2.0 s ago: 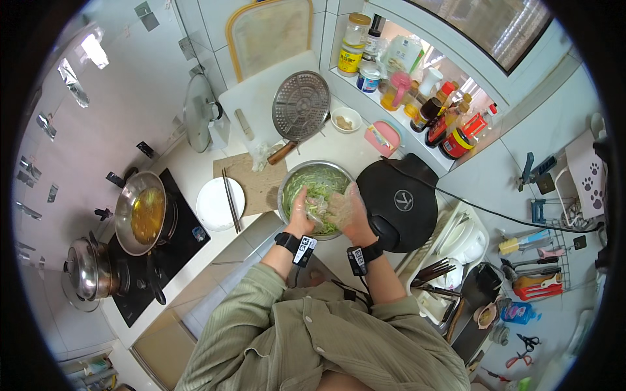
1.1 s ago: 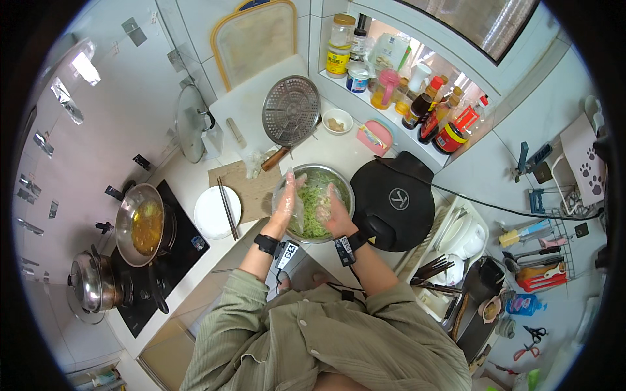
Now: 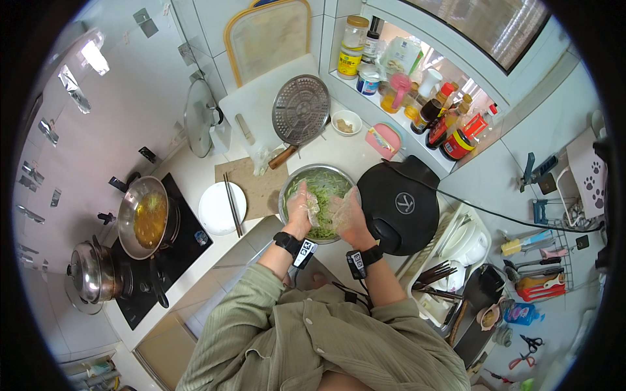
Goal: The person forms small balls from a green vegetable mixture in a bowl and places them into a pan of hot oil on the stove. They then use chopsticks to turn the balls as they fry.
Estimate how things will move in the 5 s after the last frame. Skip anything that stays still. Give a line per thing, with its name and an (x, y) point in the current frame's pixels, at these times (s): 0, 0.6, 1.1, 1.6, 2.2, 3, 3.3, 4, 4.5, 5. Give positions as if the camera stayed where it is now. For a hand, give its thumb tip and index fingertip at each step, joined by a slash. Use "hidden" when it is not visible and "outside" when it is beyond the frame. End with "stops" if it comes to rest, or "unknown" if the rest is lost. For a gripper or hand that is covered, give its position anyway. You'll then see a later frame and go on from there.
green vegetable ball: (310, 203) (308, 201) (329, 206) (321, 208) (317, 205) (334, 202) (337, 203) (330, 196) (303, 197) (118, 235)
left hand: (302, 182)/(306, 195) (290, 179)/(317, 185) (276, 179)/(305, 177) (303, 191)/(322, 193) (310, 184)/(319, 193) (318, 206)/(314, 196) (320, 197)/(319, 195) (322, 183)/(327, 184) (287, 190)/(299, 185) (127, 236)/(127, 230)
right hand: (354, 189)/(326, 197) (342, 186)/(316, 189) (339, 187)/(326, 186) (335, 183)/(314, 192) (355, 187)/(325, 192) (332, 196)/(329, 190) (359, 183)/(337, 187) (362, 182)/(339, 188) (377, 184)/(354, 189) (373, 185)/(357, 187)

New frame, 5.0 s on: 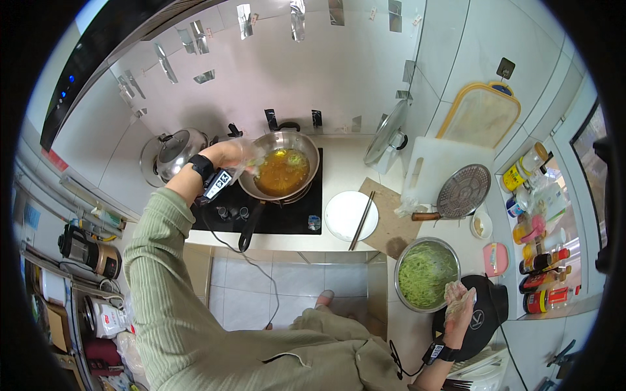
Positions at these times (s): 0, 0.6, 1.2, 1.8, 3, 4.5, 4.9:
green vegetable ball: (249, 159) hidden hidden (274, 187) stops
left hand: (262, 169)/(262, 163) (272, 182)/(269, 182) (342, 149)/(326, 160) (405, 253)/(397, 260) (425, 261)/(424, 270) (429, 243)/(428, 251) (418, 251)/(418, 264)
right hand: (474, 290)/(461, 283) (469, 292)/(458, 289) (446, 282)/(448, 276) (397, 272)/(400, 264) (426, 276)/(434, 270) (429, 273)/(428, 266) (440, 268)/(430, 264)

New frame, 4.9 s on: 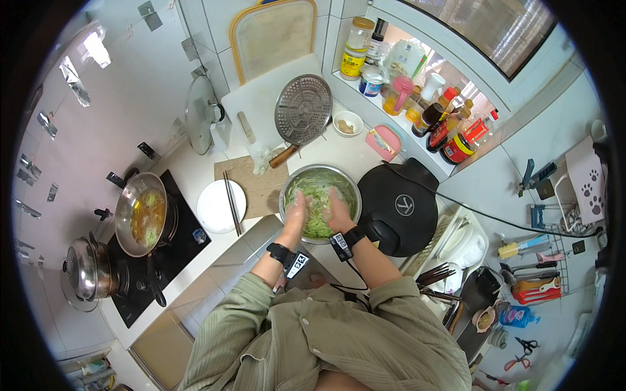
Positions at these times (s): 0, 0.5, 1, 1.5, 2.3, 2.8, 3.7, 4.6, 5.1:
left hand: (297, 191)/(311, 200) (314, 194)/(328, 198) (315, 193)/(318, 197) (318, 184)/(318, 191) (296, 182)/(312, 187) (315, 194)/(323, 199) (307, 176)/(317, 183) (320, 199)/(325, 195) (351, 195)/(341, 185)
right hand: (333, 187)/(323, 191) (337, 190)/(318, 191) (343, 202)/(329, 201) (342, 200)/(321, 197) (334, 190)/(319, 191) (341, 193)/(325, 192) (334, 197)/(324, 195) (351, 195)/(335, 189) (345, 202)/(334, 197)

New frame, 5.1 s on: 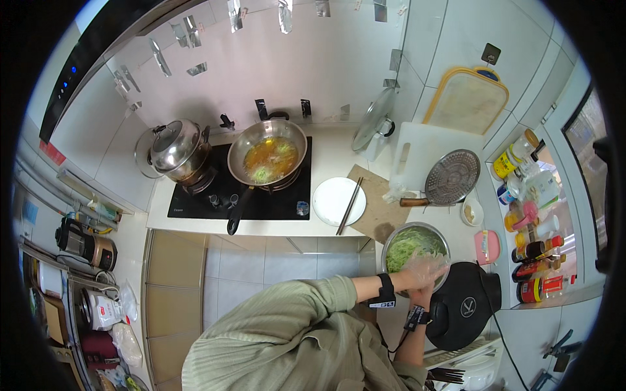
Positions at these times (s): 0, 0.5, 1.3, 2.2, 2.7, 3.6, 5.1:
green vegetable ball: (423, 271) (408, 266) (413, 270) (408, 265) (413, 267) (423, 269) (422, 275)
left hand: (442, 270)/(439, 257) (412, 247)/(416, 254) (428, 250)/(420, 253) (412, 246)/(418, 254) (428, 255)/(422, 260) (411, 250)/(411, 253) (419, 254)/(423, 266)
right hand: (431, 272)/(426, 262) (443, 263)/(430, 254) (437, 272)/(420, 260) (427, 259)/(414, 256) (438, 273)/(422, 259) (445, 265)/(427, 257) (439, 262)/(428, 267)

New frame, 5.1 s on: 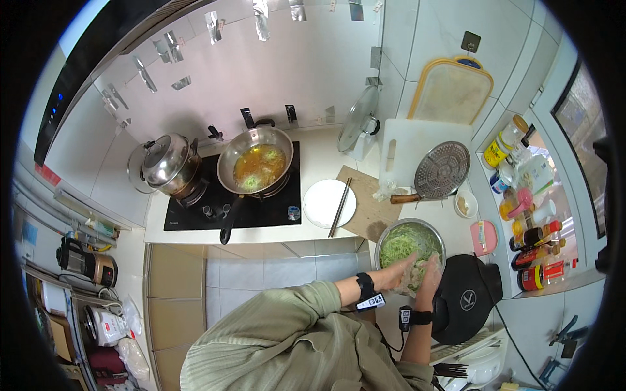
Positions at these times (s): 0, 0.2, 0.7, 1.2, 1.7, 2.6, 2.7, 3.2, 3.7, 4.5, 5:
green vegetable ball: (419, 271) (416, 273) (407, 266) (414, 262) (246, 139) hidden hidden hidden (270, 176) stops
left hand: (414, 251)/(419, 262) (415, 252)/(425, 264) (409, 245)/(417, 254) (419, 236)/(424, 242) (251, 129)/(258, 131) (270, 170)/(263, 167) (268, 165)/(259, 164) (331, 151)/(327, 161) (397, 244)/(396, 249) (397, 244)/(397, 248) (410, 246)/(414, 251)
right hand: (434, 257)/(424, 263) (432, 256)/(419, 265) (437, 260)/(429, 253) (460, 274)/(444, 265) (456, 269)/(444, 262) (460, 282)/(450, 282) (460, 281)/(450, 280) (434, 261)/(429, 258) (386, 279)/(396, 274) (408, 265)/(414, 267) (415, 256)/(419, 251)

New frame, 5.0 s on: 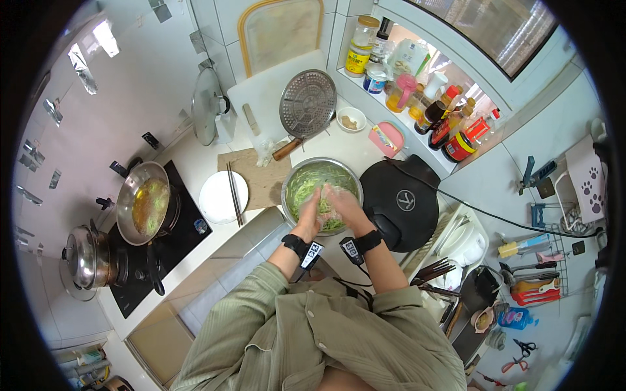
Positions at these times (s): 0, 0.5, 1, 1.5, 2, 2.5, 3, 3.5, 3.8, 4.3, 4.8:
green vegetable ball: (325, 202) (323, 205) (324, 206) (319, 204) (310, 208) (323, 203) (312, 203) (311, 205) (329, 204) (325, 200) (316, 206)
left hand: (317, 188)/(325, 190) (319, 186)/(317, 189) (309, 168)/(309, 175) (301, 184)/(316, 188) (305, 191)/(312, 192) (313, 173)/(320, 181) (301, 185)/(319, 189) (303, 186)/(312, 191) (324, 179)/(326, 191) (290, 175)/(311, 185) (309, 189)/(317, 192)
right hand: (325, 194)/(328, 187) (341, 187)/(321, 188) (329, 192)/(320, 189) (330, 182)/(313, 182) (348, 185)/(328, 186) (334, 188)/(319, 185) (330, 180)/(316, 182) (352, 185)/(328, 184) (340, 188)/(321, 185) (331, 183)/(321, 185) (348, 184)/(328, 185)

